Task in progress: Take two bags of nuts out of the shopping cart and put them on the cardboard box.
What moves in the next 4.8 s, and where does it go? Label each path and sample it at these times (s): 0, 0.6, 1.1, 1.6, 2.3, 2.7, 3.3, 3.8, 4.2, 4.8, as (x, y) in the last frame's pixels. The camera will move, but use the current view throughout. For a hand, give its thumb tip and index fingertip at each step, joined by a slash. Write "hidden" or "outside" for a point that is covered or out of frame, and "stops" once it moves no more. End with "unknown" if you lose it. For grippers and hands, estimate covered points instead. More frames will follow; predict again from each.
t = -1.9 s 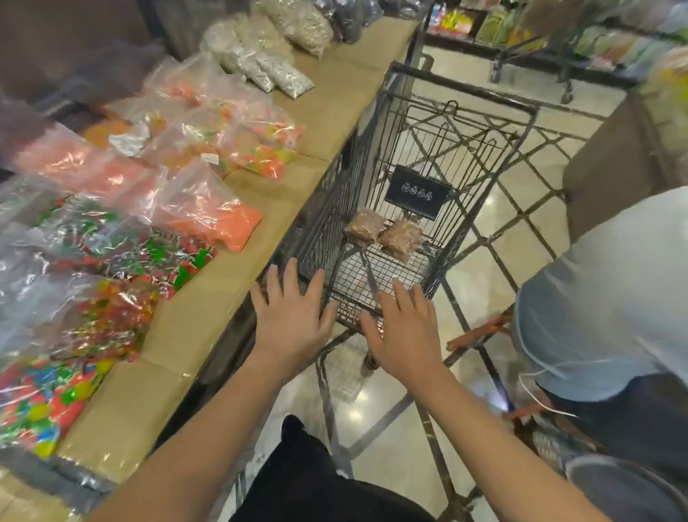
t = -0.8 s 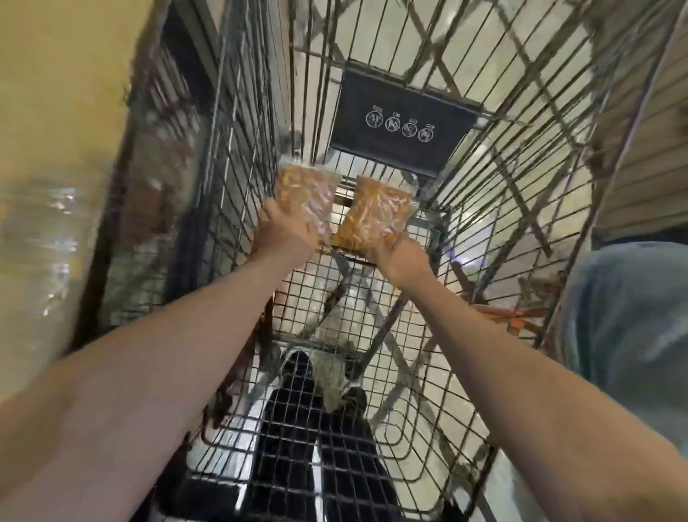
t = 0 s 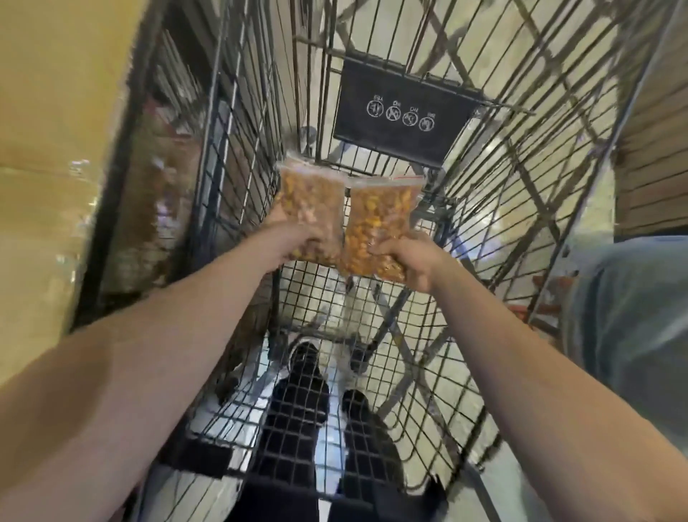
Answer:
zip bag of almonds: (312, 210) (200, 420) outside hidden hidden hidden hidden hidden hidden hidden
zip bag of almonds: (380, 228) (384, 422) outside hidden hidden hidden hidden hidden hidden hidden
left hand: (330, 236)/(317, 220) outside/(177, 461) unknown
right hand: (360, 255)/(378, 234) outside/(366, 399) unknown

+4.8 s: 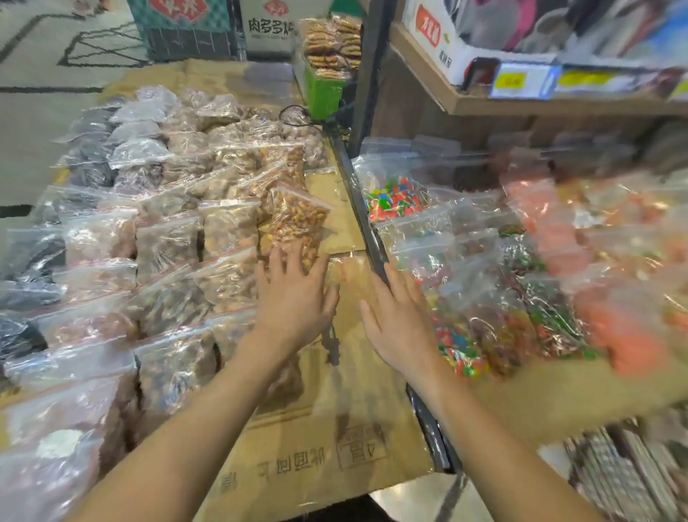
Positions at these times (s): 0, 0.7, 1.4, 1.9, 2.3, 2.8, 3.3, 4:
zip bag of almonds with white label: (662, 423) (662, 423) (662, 423) (662, 423) (673, 423) (645, 429) outside outside
zip bag of almonds: outside outside outside outside outside (684, 491) outside outside
left hand: (334, 283)/(323, 254) (535, 440)/(515, 387) outside outside outside (673, 442)/(658, 429) outside outside
right hand: (364, 301)/(373, 272) (565, 465)/(578, 444) outside outside outside outside outside outside

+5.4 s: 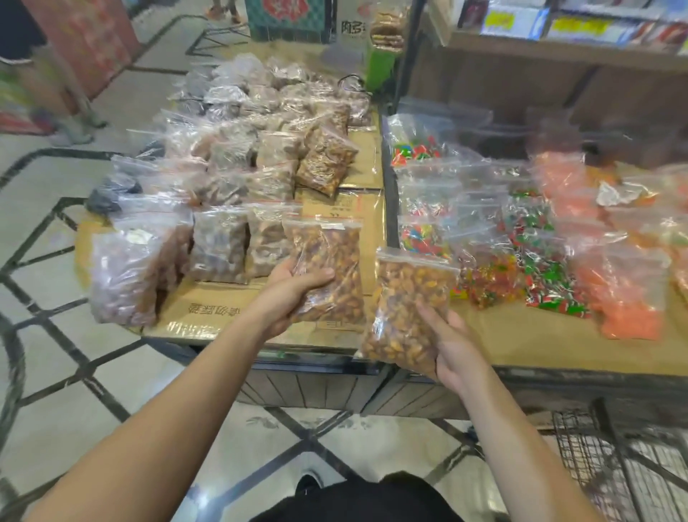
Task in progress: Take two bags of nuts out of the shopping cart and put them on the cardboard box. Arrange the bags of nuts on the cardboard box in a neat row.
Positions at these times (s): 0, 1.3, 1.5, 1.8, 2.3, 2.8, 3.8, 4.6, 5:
zip bag of almonds with white label: (326, 270) (319, 188) (318, 187) (321, 175) stops
zip bag of almonds: (409, 312) (370, 224) (362, 232) (337, 233) (325, 225) (307, 220) stops
left hand: (333, 279)/(325, 266) (337, 181)/(289, 151) (310, 180)/(293, 149) (285, 211)/(277, 201) (279, 219)/(271, 207) (268, 217)/(257, 204) (214, 133)/(206, 113) (240, 135)/(231, 131) (243, 133)/(234, 124)
right hand: (415, 306)/(411, 296) (365, 211)/(373, 215) (358, 225)/(365, 225) (330, 217)/(340, 224) (317, 227)/(345, 205) (316, 218)/(331, 198) (226, 142)/(240, 124) (257, 136)/(256, 140) (252, 139)/(253, 132)

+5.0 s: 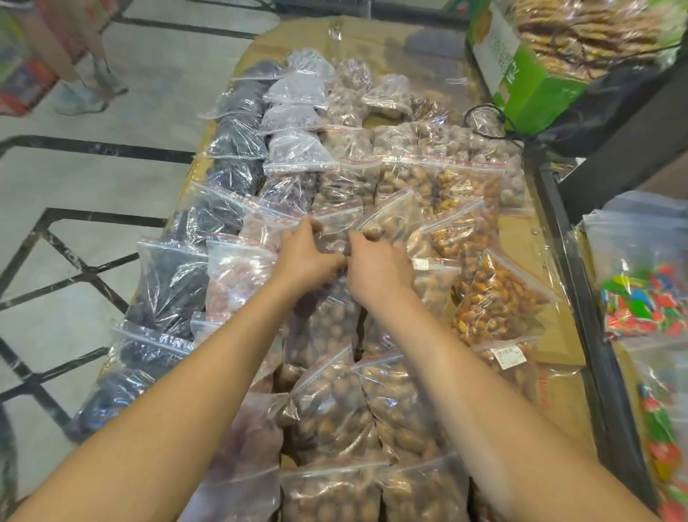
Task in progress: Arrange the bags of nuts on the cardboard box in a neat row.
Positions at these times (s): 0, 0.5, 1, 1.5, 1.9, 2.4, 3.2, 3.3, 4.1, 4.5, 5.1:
zip bag of dark brown nuts: (337, 229) (339, 226) (340, 228) (340, 229) (338, 225) (339, 229) (336, 229) (337, 233) (335, 243) stops
left hand: (346, 260)/(324, 230) (338, 253)/(338, 227) (338, 269)/(336, 232) (332, 267)/(329, 246) (328, 287)/(337, 232) (342, 282)/(335, 237) (342, 278)/(333, 237) (333, 286)/(324, 246) (311, 364)/(309, 351) (321, 378)/(322, 356) (335, 379)/(330, 329)
right hand: (359, 266)/(357, 246) (345, 265)/(358, 232) (355, 268)/(368, 243) (347, 266)/(357, 246) (358, 264)/(351, 252) (352, 279)/(349, 243) (350, 280)/(348, 250) (354, 286)/(348, 270) (342, 346)/(344, 341) (341, 359)/(347, 339) (343, 373)/(339, 340)

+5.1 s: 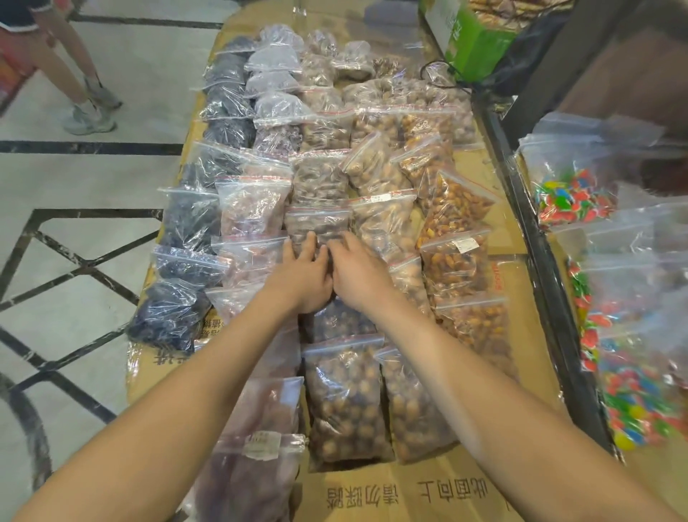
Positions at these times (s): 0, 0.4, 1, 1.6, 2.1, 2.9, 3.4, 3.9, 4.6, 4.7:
zip bag of round brown nuts: (339, 321) (339, 321) (339, 321) (335, 290) (326, 302) (327, 300) (331, 302) (330, 303) (334, 310) (333, 309)
left hand: (332, 271)/(325, 240) (322, 274)/(305, 243) (327, 277)/(323, 244) (337, 325)/(333, 308) (339, 354)/(320, 323) (350, 351)/(325, 312) (342, 351)/(319, 307) (346, 356)/(326, 312) (358, 386)/(331, 339) (359, 386)/(337, 334)
right hand: (338, 267)/(332, 247) (332, 274)/(323, 250) (336, 282)/(337, 248) (352, 315)/(350, 304) (348, 336)/(340, 305) (362, 353)/(348, 315) (362, 366)/(360, 357) (357, 316)/(341, 289) (379, 367)/(359, 331) (379, 368)/(359, 327)

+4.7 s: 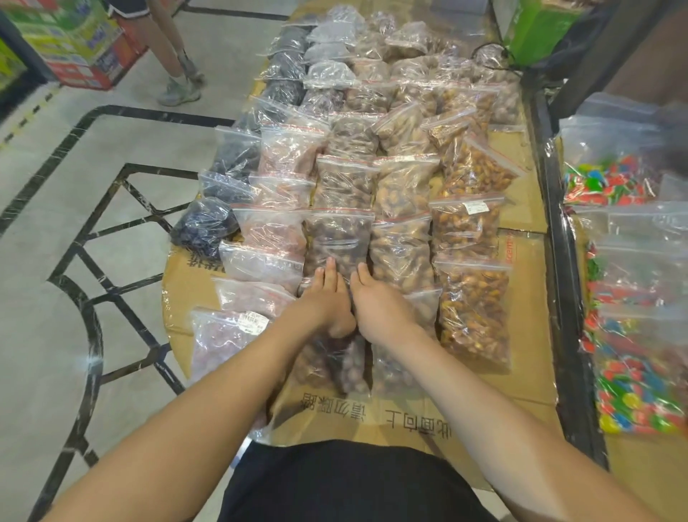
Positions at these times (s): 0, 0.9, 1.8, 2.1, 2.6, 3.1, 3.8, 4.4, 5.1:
zip bag of round brown nuts: (335, 361) (335, 361) (335, 361) (331, 327) (330, 321) (330, 309) stops
left hand: (347, 312)/(337, 268) (348, 284)/(336, 239) (345, 295)/(344, 262) (336, 355)/(324, 312) (337, 358)/(331, 314) (331, 381)/(320, 324) (332, 384)/(324, 324) (335, 375)/(326, 306) (338, 400)/(327, 321)
right hand: (368, 301)/(358, 264) (349, 280)/(344, 242) (361, 294)/(353, 269) (355, 343)/(347, 309) (355, 352)/(346, 322) (342, 352)/(336, 320) (354, 380)/(328, 325) (339, 362)/(343, 317) (328, 381)/(343, 326)

